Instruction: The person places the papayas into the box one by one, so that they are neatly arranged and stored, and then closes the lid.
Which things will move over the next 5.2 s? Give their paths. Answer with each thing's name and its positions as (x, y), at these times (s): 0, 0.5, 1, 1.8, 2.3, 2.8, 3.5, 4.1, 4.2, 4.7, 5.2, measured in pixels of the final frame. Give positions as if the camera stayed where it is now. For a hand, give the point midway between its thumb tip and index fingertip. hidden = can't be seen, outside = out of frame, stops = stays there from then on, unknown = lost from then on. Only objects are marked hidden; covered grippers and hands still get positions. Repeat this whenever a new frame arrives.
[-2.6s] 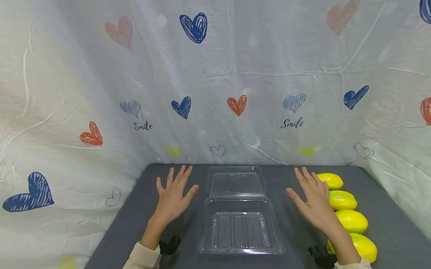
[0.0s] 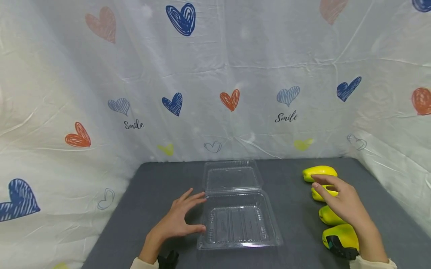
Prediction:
yellow-green papaya: (344, 238) (344, 238) (344, 238) (344, 238) (346, 241) (346, 240) (346, 241) (345, 236) (344, 235) (334, 222) (311, 214)
right hand: (311, 181) (322, 187) (337, 204) (343, 225) (344, 230) (343, 232) (342, 232) (341, 226) (340, 224) (331, 217) (309, 211)

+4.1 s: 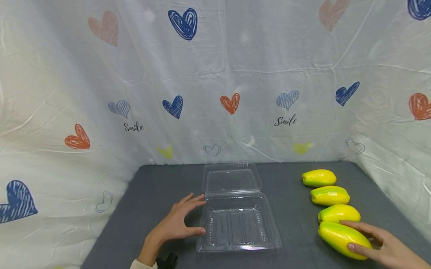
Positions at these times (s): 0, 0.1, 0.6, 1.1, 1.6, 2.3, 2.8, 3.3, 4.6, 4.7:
yellow-green papaya: (345, 240) (344, 238) (334, 225) (312, 217) (293, 210) (272, 208) (261, 208) (253, 208) (235, 206) (234, 206)
right hand: (341, 230) (339, 227) (331, 220) (309, 215) (290, 208) (270, 206) (260, 206) (252, 206) (233, 206) (232, 206)

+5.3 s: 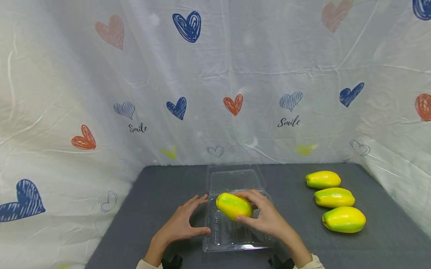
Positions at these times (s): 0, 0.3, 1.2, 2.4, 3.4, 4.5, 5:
yellow-green papaya: (234, 207) (231, 208) (226, 211) stops
right hand: (233, 207) (230, 209) (223, 211) stops

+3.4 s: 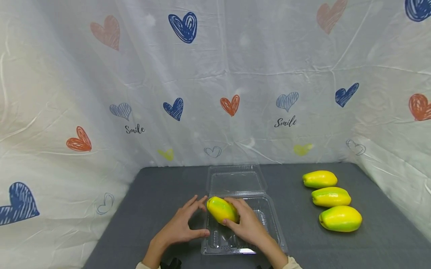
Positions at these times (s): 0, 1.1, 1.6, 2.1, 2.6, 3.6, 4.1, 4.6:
right hand: (222, 211) (223, 210) (223, 210) (223, 209) (225, 208) (239, 200) (241, 199) (243, 199)

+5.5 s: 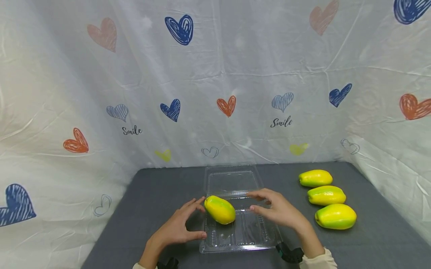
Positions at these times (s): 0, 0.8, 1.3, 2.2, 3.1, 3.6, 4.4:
right hand: (246, 202) (257, 198) (271, 196) (304, 196) (326, 200) (331, 202) (332, 207)

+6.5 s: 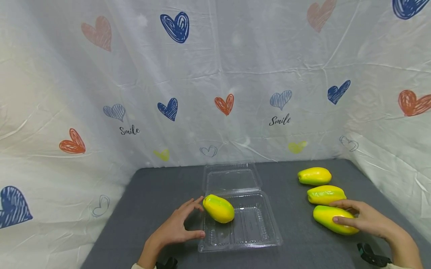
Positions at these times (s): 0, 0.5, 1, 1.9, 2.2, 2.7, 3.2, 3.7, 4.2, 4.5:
yellow-green papaya: (335, 220) (334, 216) (332, 214) (327, 207) (325, 206) (320, 205) (311, 207) (301, 205) (294, 204) (288, 203)
right hand: (330, 212) (329, 209) (326, 205) (323, 199) (321, 199) (316, 200) (307, 202) (297, 200) (289, 200) (284, 199)

